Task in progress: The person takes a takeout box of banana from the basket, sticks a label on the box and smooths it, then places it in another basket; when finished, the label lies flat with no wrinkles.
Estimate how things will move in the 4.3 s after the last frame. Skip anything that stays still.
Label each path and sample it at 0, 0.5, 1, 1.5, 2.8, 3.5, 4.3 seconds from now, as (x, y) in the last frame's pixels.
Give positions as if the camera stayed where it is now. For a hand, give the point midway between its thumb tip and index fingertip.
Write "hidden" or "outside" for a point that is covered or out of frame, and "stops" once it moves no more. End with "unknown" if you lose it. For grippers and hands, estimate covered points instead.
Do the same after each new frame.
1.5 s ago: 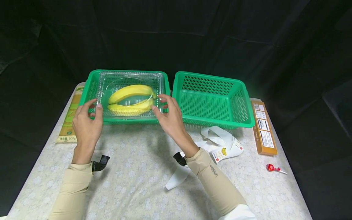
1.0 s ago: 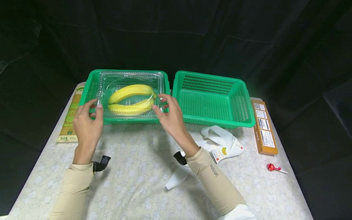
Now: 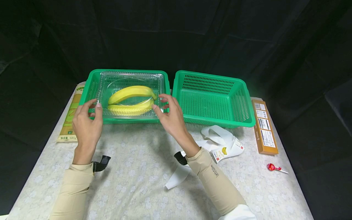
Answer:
clear plastic box of bananas: (131, 96) (131, 97) (130, 99) (130, 100) (131, 105) (131, 107) (134, 114)
left hand: (108, 101) (108, 102) (106, 104) (106, 107) (105, 110) (106, 112) (108, 119)
right hand: (163, 101) (164, 102) (163, 104) (163, 105) (166, 108) (166, 112) (169, 121)

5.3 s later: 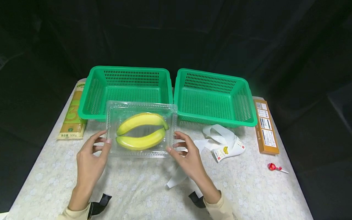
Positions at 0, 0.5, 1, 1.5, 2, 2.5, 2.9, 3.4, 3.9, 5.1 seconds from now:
clear plastic box of bananas: (141, 130) (145, 139) (147, 149) (147, 148) (149, 140) stops
left hand: (119, 134) (123, 138) (129, 145) (129, 143) (131, 137) stops
right hand: (177, 138) (180, 147) (181, 152) (180, 151) (181, 142) (181, 141) (181, 141) (192, 139) (197, 146) (194, 153)

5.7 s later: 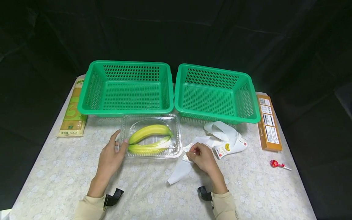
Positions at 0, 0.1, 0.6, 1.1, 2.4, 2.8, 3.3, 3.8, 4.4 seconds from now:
small white banana label: (188, 156) (188, 156) (189, 156) (189, 155) (190, 151) (191, 144) (174, 138) (161, 137) (155, 140)
left hand: (133, 133) (133, 133) (133, 133) (133, 132) (133, 133) (130, 131) (137, 133) (153, 140) (161, 141)
right hand: (195, 151) (195, 151) (197, 149) (197, 150) (198, 147) (196, 139) (181, 134) (169, 133) (162, 135)

